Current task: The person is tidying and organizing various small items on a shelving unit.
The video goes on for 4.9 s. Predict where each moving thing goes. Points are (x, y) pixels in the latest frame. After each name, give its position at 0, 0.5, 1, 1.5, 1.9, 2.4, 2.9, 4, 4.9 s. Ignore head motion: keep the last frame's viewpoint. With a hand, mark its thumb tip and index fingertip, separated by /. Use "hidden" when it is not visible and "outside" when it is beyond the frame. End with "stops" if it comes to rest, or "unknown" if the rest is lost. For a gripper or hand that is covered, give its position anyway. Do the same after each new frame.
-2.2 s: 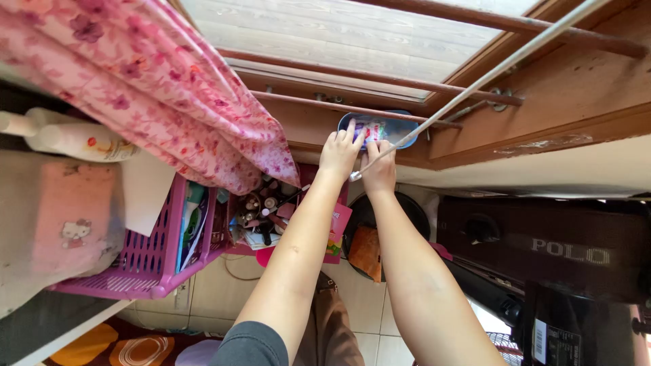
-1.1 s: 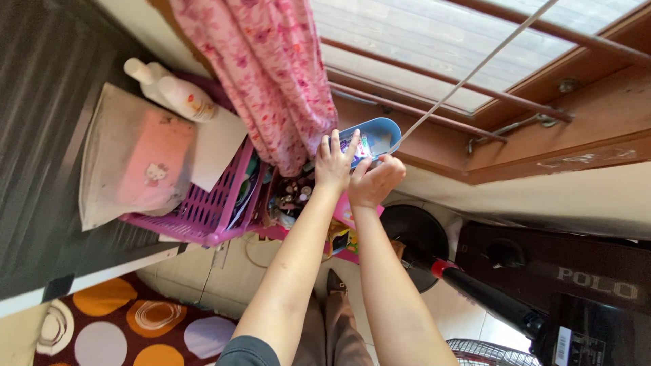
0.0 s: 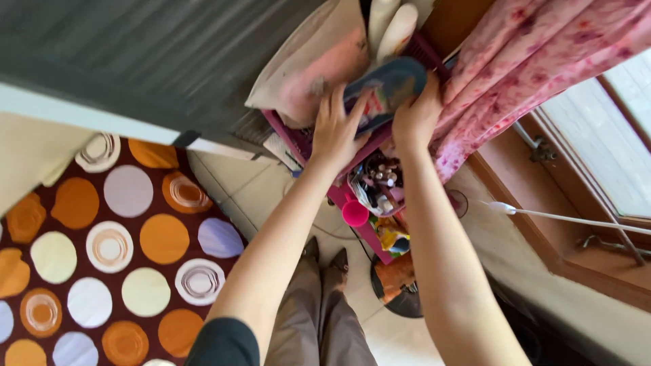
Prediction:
blue oval plastic container with packets: (384, 94) (398, 83) (400, 77) (388, 100) stops
left hand: (365, 135)/(368, 88) (386, 125)/(376, 80) (382, 114)/(376, 81) (391, 177)/(391, 148) (378, 221)/(381, 196) (376, 223)/(376, 200) (361, 224)/(358, 201) (358, 214)/(350, 201) (402, 239)/(406, 217)
right hand: (418, 96)/(431, 69) (408, 96)/(426, 64) (411, 95)/(425, 67) (402, 171)/(416, 153) (388, 217)/(401, 199) (385, 223)/(398, 208) (367, 222)/(376, 208) (364, 216)/(384, 219) (423, 227)/(447, 226)

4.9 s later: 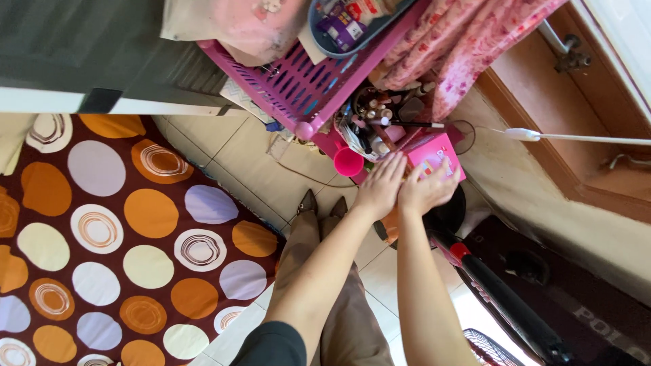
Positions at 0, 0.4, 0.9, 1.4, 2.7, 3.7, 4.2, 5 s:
bright pink cheesecake box: (435, 159) (449, 157) (461, 160) (540, 190) outside outside (607, 163) (607, 163)
left hand: (400, 180)/(401, 155) (411, 171)/(416, 147) (408, 171)/(411, 145) (457, 187)/(471, 162) (566, 139)/(584, 100) (565, 145)/(595, 123) (472, 160)/(493, 137) (400, 161)/(416, 139)
right hand: (422, 163)/(449, 157) (421, 154)/(455, 154) (416, 146)/(454, 154) (479, 168)/(520, 182) (610, 120)/(624, 112) (597, 139)/(644, 131) (488, 158)/(520, 146) (424, 168)/(453, 159)

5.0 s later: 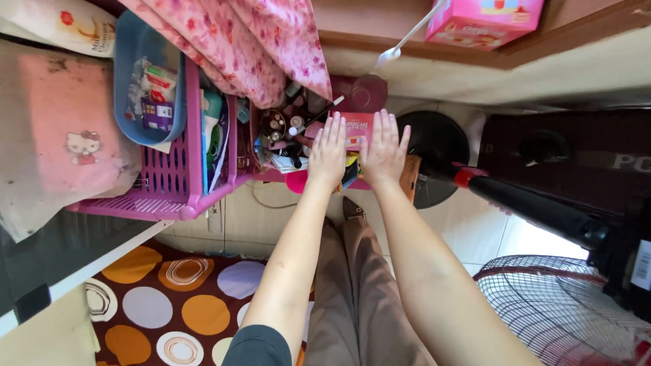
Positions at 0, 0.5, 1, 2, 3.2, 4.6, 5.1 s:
open yellow snack pouch: (351, 169) (357, 169) (368, 162) (376, 123) (369, 120) (369, 120) (375, 123)
green and yellow carton: (356, 176) (356, 176) (356, 176) hidden (366, 149) (352, 148) (361, 141)
left hand: (342, 145)/(340, 118) (366, 184)/(357, 152) (361, 170)/(369, 157) (388, 139)/(402, 117) (358, 176)/(360, 156) (365, 157)/(364, 135) (353, 151)/(360, 130)
right hand: (363, 138)/(380, 112) (370, 152)/(380, 131) (385, 147)/(398, 131) (371, 158)/(385, 142) (363, 181)/(370, 154) (371, 145)/(375, 129) (386, 145)/(388, 130)

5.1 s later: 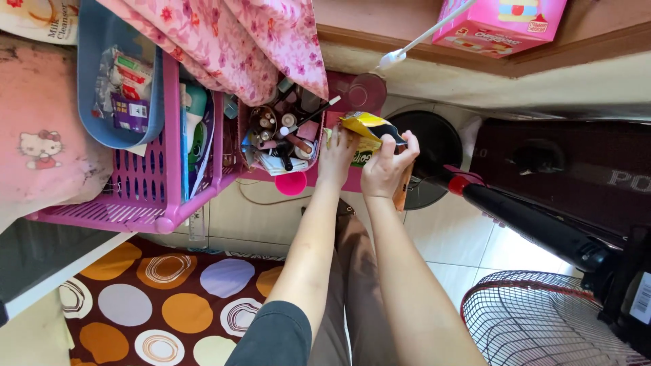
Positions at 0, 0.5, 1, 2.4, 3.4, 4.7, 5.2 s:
open yellow snack pouch: (372, 128) (386, 133) (382, 137) (383, 128) (362, 131) stops
green and yellow carton: (356, 145) (366, 135) (367, 135) (362, 126) (318, 134) stops
left hand: (347, 154)/(355, 133) (343, 138)/(342, 116) (350, 152)/(341, 117) (343, 143)/(342, 115) (296, 195)/(278, 176) (280, 156)/(265, 142) (287, 150)/(276, 139)
right hand: (383, 150)/(385, 135) (399, 154)/(402, 141) (391, 154)/(390, 141) (378, 154)/(388, 134) (317, 163)/(326, 149) (286, 154)/(285, 146) (297, 158)/(300, 148)

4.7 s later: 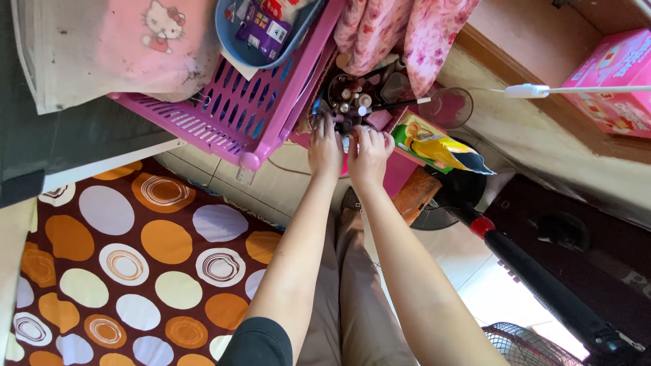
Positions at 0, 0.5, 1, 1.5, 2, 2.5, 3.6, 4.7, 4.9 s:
black makeup pencil with white cap: (403, 104) (403, 104) (403, 104) (403, 104) (403, 104) (403, 96) (377, 116) (352, 99) (353, 98)
left hand: (336, 132)/(327, 112) (345, 129)/(338, 113) (349, 139)/(345, 136) (357, 129)/(352, 129) (344, 140)/(338, 124) (339, 140)/(336, 125) (351, 135)/(348, 117) (327, 109)/(321, 92) (338, 111)/(328, 97)
right hand: (353, 137)/(356, 128) (359, 144)/(366, 134) (358, 139)/(363, 134) (363, 134)/(374, 127) (372, 130)/(384, 123) (403, 98)/(413, 91) (392, 116)/(398, 113) (357, 95)/(367, 98) (357, 97)/(364, 95)

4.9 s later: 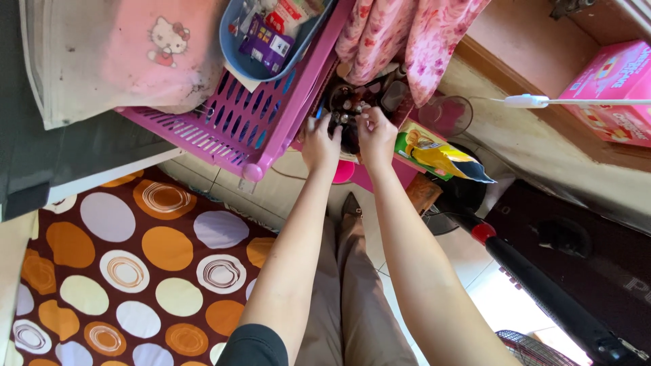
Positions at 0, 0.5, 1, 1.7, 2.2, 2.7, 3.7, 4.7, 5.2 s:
left hand: (340, 128)/(331, 114) (355, 160)/(352, 153) (351, 143)/(349, 134) (333, 156)/(331, 150) (340, 150)/(341, 146) (328, 135)/(326, 129) (325, 136)/(324, 139) (332, 158)/(329, 159) (313, 135)/(306, 112)
right hand: (359, 115)/(366, 114) (357, 162)/(366, 144) (371, 133)/(376, 127) (374, 115)/(378, 114) (367, 115)/(371, 111) (370, 140)/(381, 134) (373, 151)/(374, 148) (380, 137)/(390, 129) (333, 99)/(337, 93)

